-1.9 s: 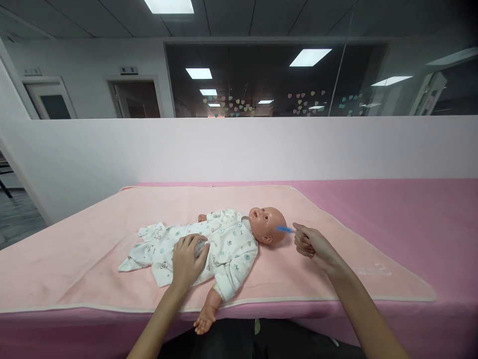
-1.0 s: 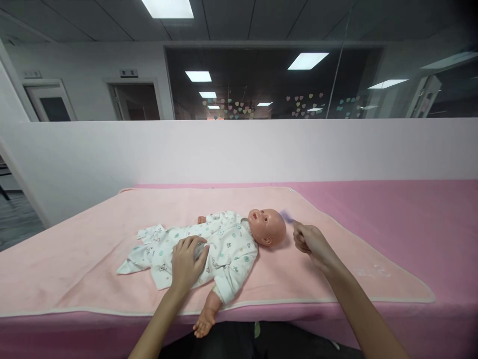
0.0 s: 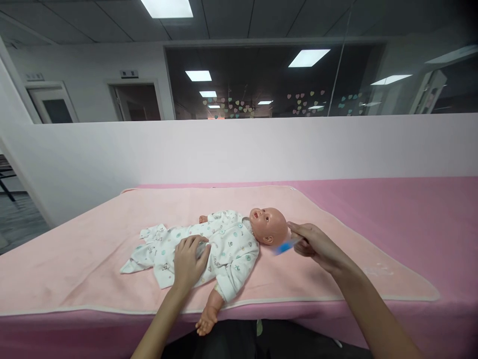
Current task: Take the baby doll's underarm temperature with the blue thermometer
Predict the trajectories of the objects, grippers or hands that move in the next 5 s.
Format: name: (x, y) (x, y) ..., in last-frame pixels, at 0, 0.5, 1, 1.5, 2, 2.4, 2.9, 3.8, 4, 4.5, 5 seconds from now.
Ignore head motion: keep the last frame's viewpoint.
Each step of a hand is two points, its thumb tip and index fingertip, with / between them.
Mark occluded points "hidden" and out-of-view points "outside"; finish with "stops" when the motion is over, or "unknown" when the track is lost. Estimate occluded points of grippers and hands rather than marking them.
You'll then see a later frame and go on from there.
glass thermometer with blue end: (289, 244) (277, 250) (311, 228) (274, 243) (280, 249) (279, 259) stops
left hand: (208, 247)/(208, 243) (208, 247)/(209, 244) (208, 247)/(208, 244) (208, 247)/(208, 244) (209, 246)/(208, 243) (209, 247)/(209, 243) (208, 247)/(208, 243) (223, 220)/(223, 218) (239, 217)/(242, 223) (237, 225)/(241, 226) (237, 222)/(240, 224)
right hand: (287, 224)/(306, 243) (285, 225)/(301, 243) (286, 227)/(301, 245) (285, 227)/(299, 246) (288, 233)/(299, 252) (294, 248)/(301, 257) (270, 237)/(275, 251) (233, 229)/(234, 236) (238, 228)/(234, 228) (243, 227)/(238, 226) (242, 226)/(238, 223)

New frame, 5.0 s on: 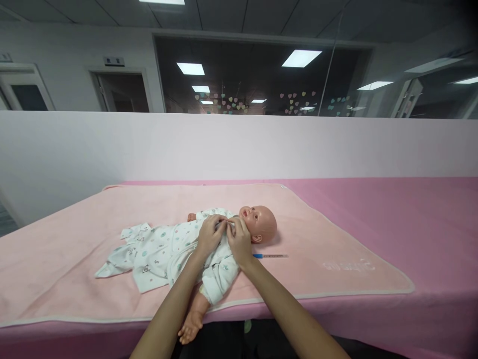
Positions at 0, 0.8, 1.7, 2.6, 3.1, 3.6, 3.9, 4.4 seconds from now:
left hand: (226, 221)/(229, 223) (210, 237)/(211, 237) (210, 246)/(213, 236) (193, 245)/(197, 245) unknown
right hand: (231, 225)/(226, 222) (222, 236)/(212, 231) (219, 234)/(214, 233) (199, 253)/(196, 249) (199, 252)/(193, 247) (200, 249)/(196, 248) (200, 249)/(194, 242) (200, 249)/(199, 246)

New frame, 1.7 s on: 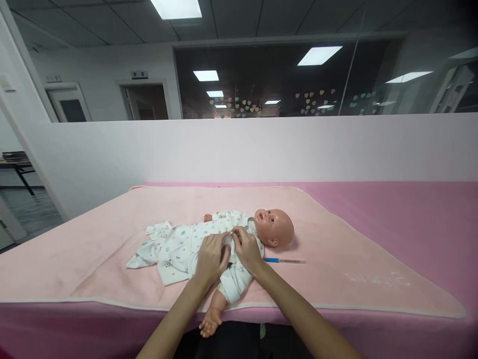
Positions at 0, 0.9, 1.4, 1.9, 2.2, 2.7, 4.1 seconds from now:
left hand: (227, 245)/(230, 236) (210, 243)/(214, 243) unknown
right hand: (235, 234)/(230, 233) (217, 251)/(213, 247) (216, 250)/(210, 245) (217, 248)/(213, 246) (217, 248)/(212, 240) (217, 247)/(216, 244) (304, 266)/(292, 258)

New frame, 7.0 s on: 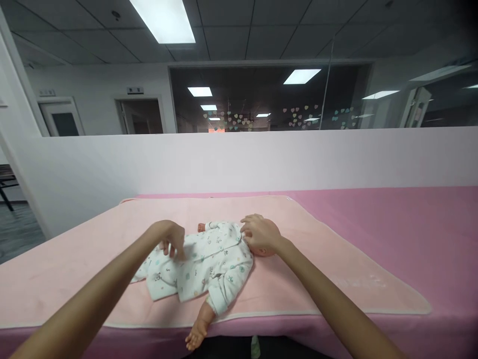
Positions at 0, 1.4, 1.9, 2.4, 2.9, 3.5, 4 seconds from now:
left hand: (184, 257)/(178, 255) (220, 225)/(215, 234) stops

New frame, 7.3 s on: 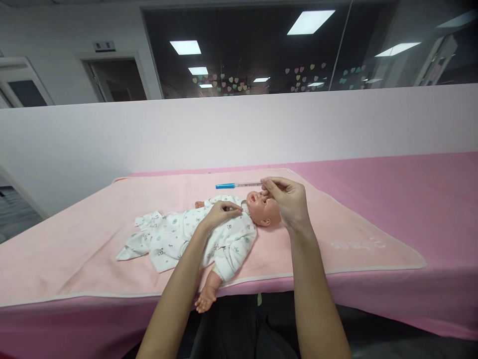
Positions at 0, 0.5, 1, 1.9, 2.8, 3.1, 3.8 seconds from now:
glass thermometer with blue end: (239, 185) (247, 206) (273, 244) stops
left hand: (241, 213)/(242, 211) (241, 212)/(240, 211) (238, 208)/(239, 209) (222, 194)/(222, 194) (234, 209)/(238, 205) stops
right hand: (262, 181)/(261, 183) (271, 200)/(269, 201) (287, 233)/(287, 234) (235, 213)/(232, 210) (237, 210)/(233, 207) (237, 211)/(233, 208) (237, 214)/(233, 209)

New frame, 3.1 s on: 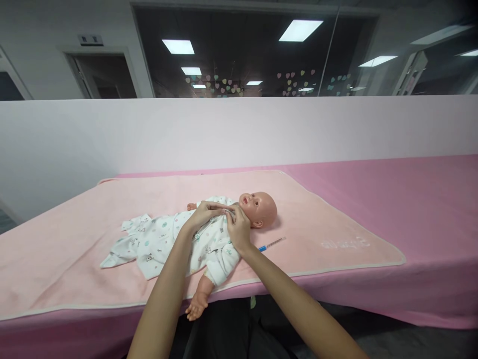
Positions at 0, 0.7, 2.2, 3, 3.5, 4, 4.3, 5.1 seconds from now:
left hand: (227, 212)/(230, 207) (226, 212)/(228, 208) (227, 212)/(230, 207) (227, 211)/(230, 200) (227, 215)/(229, 195) (205, 229)/(212, 204) (212, 228)/(216, 210) (210, 220)/(216, 218)
right hand: (230, 213)/(226, 209) (230, 216)/(227, 211) (234, 213)/(228, 211) (235, 213)/(228, 211) (230, 213)/(227, 208) (233, 210)/(229, 206) (223, 217)/(217, 214) (219, 223)/(214, 221)

